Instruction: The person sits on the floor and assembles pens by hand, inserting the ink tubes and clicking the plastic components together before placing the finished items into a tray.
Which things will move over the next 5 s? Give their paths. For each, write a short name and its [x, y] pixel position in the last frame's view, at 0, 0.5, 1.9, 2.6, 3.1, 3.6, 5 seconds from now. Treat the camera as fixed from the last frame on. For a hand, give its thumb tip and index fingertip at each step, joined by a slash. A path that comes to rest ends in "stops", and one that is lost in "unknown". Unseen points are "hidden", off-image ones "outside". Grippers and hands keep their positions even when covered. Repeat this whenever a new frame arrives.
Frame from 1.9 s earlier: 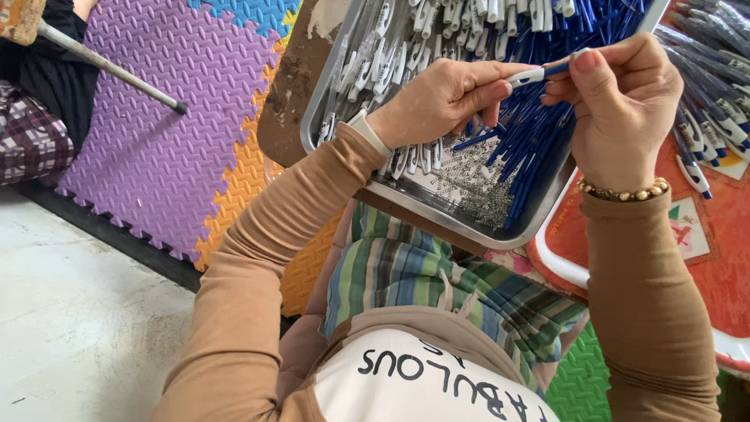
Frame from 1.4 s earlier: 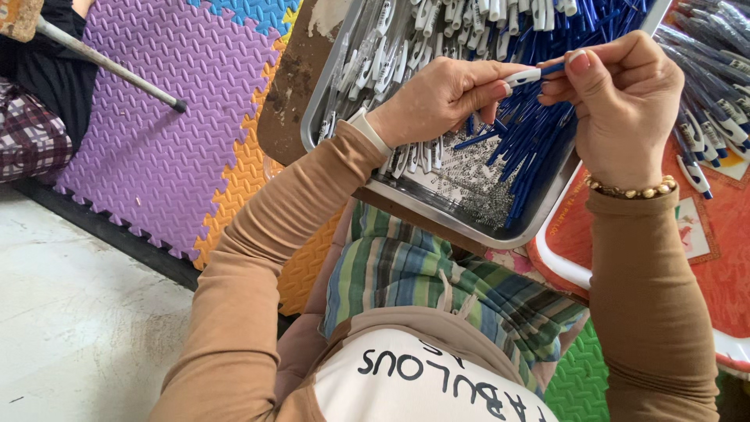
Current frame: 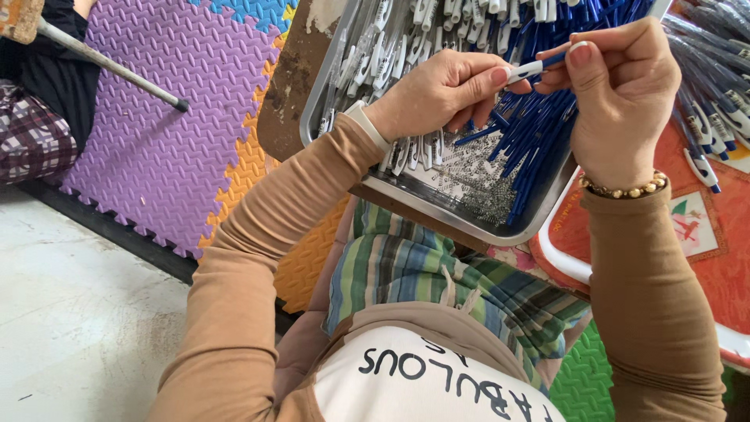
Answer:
clear pen barrel with white clip: [521, 73] [519, 73] [521, 74] [480, 12] [485, 4] [487, 2] [502, 22]
left hand: [508, 76]/[527, 97] [504, 75]/[525, 97] [509, 81]/[535, 88] [476, 18]/[505, 18] [476, 17]/[500, 16] [475, 19]/[504, 14] [496, 44]/[530, 22]
right hand: [578, 41]/[583, 46] [569, 41]/[570, 45] [572, 32]/[578, 55] [483, 103]/[485, 106] [616, 11]/[615, 9] outside/[615, 16] [525, 58]/[551, 60]

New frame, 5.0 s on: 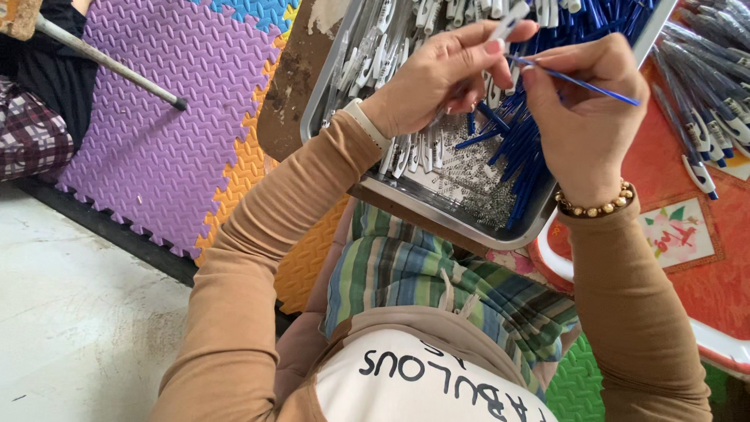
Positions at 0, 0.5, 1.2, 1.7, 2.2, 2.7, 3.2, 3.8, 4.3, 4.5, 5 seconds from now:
clear pen barrel with white clip: [505, 27] [522, 41] [523, 41] [526, 51] [524, 44] [532, 66] [535, 74] [530, 86] [522, 94] [524, 88] [528, 80]
blue plastic pen plunger: hidden [555, 10] [552, 10] [556, 17] [553, 12] [592, 38] [596, 50] [584, 74] [568, 90] [570, 81] [574, 66]
thin blue ink refill: [577, 81] [593, 78] [591, 76] [592, 82] [584, 93] hidden hidden hidden hidden hidden hidden
left hand: [499, 48]/[532, 27] [503, 59]/[535, 47] [503, 64]/[537, 51] [504, 77]/[535, 50] [506, 73]/[534, 42] [509, 81]/[541, 61] [510, 88]/[542, 68] [510, 95]/[546, 75] [507, 100]/[546, 85] [508, 94]/[545, 78] [506, 88]/[541, 70]
right hand: [527, 62]/[553, 66] [549, 50]/[573, 62] [549, 48]/[572, 60] [555, 50]/[578, 65] [544, 55]/[561, 70] [613, 29]/[609, 31] [616, 34]/[618, 34] [592, 75]/[624, 68] [579, 94]/[604, 86] [576, 85]/[602, 79] [581, 63]/[606, 60]

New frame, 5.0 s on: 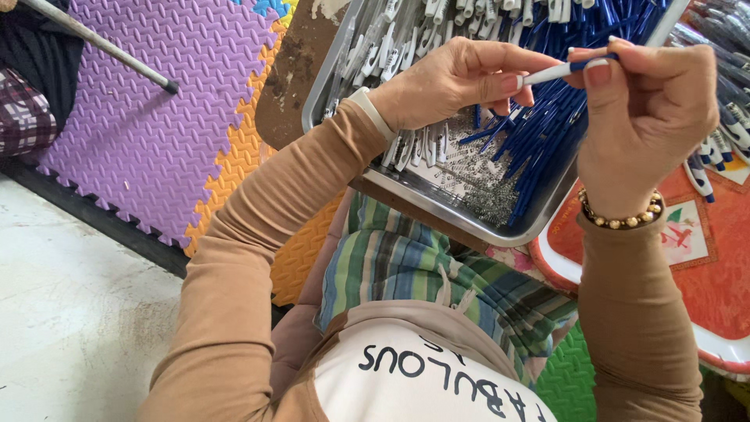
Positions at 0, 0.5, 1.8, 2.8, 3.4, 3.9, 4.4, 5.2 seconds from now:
thin blue ink refill: hidden hidden hidden hidden [557, 60] [592, 46] [526, 110] hidden
clear pen barrel with white clip: hidden hidden hidden hidden hidden [466, 125] [477, 85] outside
left hand: [520, 84]/[555, 67] [517, 90]/[551, 68] [526, 88]/[534, 83] [520, 48]/[514, 62] [427, 124]/[437, 120] [461, 114]/[461, 111] [507, 10]/outside [496, 8]/[491, 8]
right hand: [600, 60]/[624, 59] [586, 47]/[579, 61] outside/[704, 34] [505, 103]/[501, 109] [558, 72]/[568, 74] [560, 64]/[589, 62] [534, 109]/[518, 108] [445, 103]/[466, 98]

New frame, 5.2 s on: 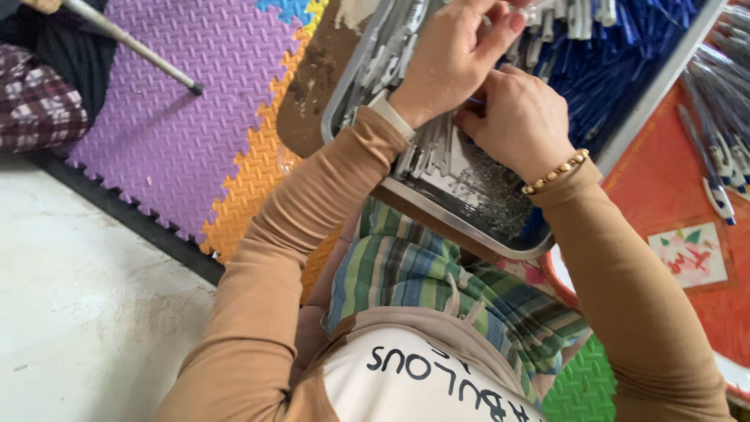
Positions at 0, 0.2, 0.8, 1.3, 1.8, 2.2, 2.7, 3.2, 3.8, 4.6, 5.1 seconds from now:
thin blue ink refill: hidden hidden [609, 96] [682, 99] [667, 97] [706, 101] [681, 94] [677, 98] [617, 85] hidden hidden
clear pen barrel with white clip: [525, 14] [542, 4] [551, 19] [566, 74] [567, 71] [568, 71] [566, 94] [568, 93] [568, 89] [548, 25] [563, 40]
blue plastic pen plunger: hidden hidden hidden hidden hidden hidden hidden hidden hidden [512, 124] [563, 90]
left hand: [519, 24]/[514, 24] [521, 19]/outside [532, 35]/[538, 25] [552, 79]/[560, 73] [551, 78]/[557, 71] [548, 79]/[557, 75] [551, 98]/[561, 96] [552, 98]/[560, 96] [551, 95]/[561, 88] [529, 44]/[536, 38] [541, 67]/[557, 39]
right hand: [463, 113]/[485, 110] [464, 117]/[483, 116] [567, 88]/[572, 62] [620, 60]/[636, 67] [608, 60]/[619, 64] [714, 62]/[653, 48] outside/[677, 43] outside/[672, 44] [742, 84]/[684, 27] [524, 130]/[536, 134] [574, 98]/[578, 97]

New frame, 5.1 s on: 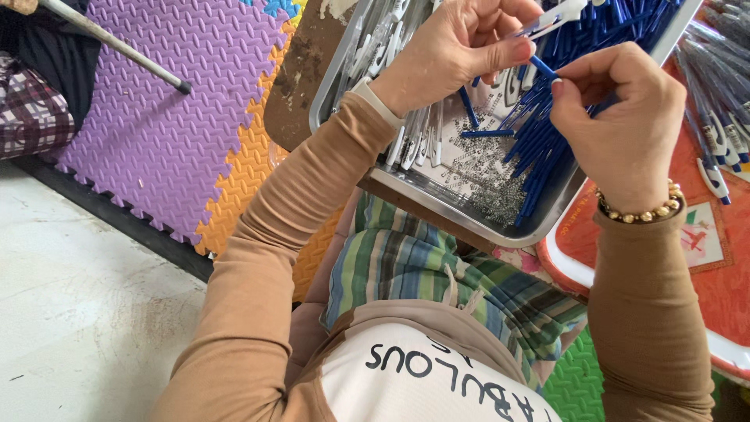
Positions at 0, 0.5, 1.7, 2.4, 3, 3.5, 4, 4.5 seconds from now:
clear pen barrel with white clip: [548, 21] [547, 16] [558, 50] [555, 70] [561, 63] [558, 65] [553, 71] [554, 87]
blue plastic pen plunger: [551, 74] [558, 67] [652, 43] [632, 48] [609, 52] [600, 54] hidden hidden
left hand: [527, 51]/[542, 20] [526, 48]/[534, 20] [535, 75]/[547, 52] [534, 86]/[549, 73] [534, 74]/[557, 77] [534, 75]/[553, 82] [530, 79]/[543, 94] [526, 96]/[549, 99]
right hand: [562, 82]/[566, 80] [547, 74]/[570, 59] [679, 39]/[690, 33] [643, 31]/[660, 37] [641, 36]/[639, 57] [629, 36]/[614, 50] [592, 53]/[582, 60] [585, 84]/[582, 77]

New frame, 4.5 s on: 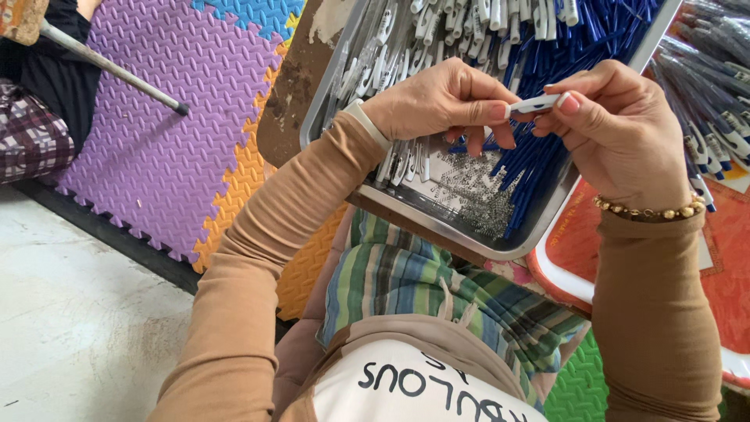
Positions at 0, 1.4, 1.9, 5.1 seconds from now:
left hand: [506, 113]/[530, 115] [508, 119]/[536, 108] [507, 121]/[536, 109] [524, 324]/[530, 353]
right hand: [563, 101]/[560, 94] [589, 61]/[576, 68] [582, 64]/[580, 80] unknown

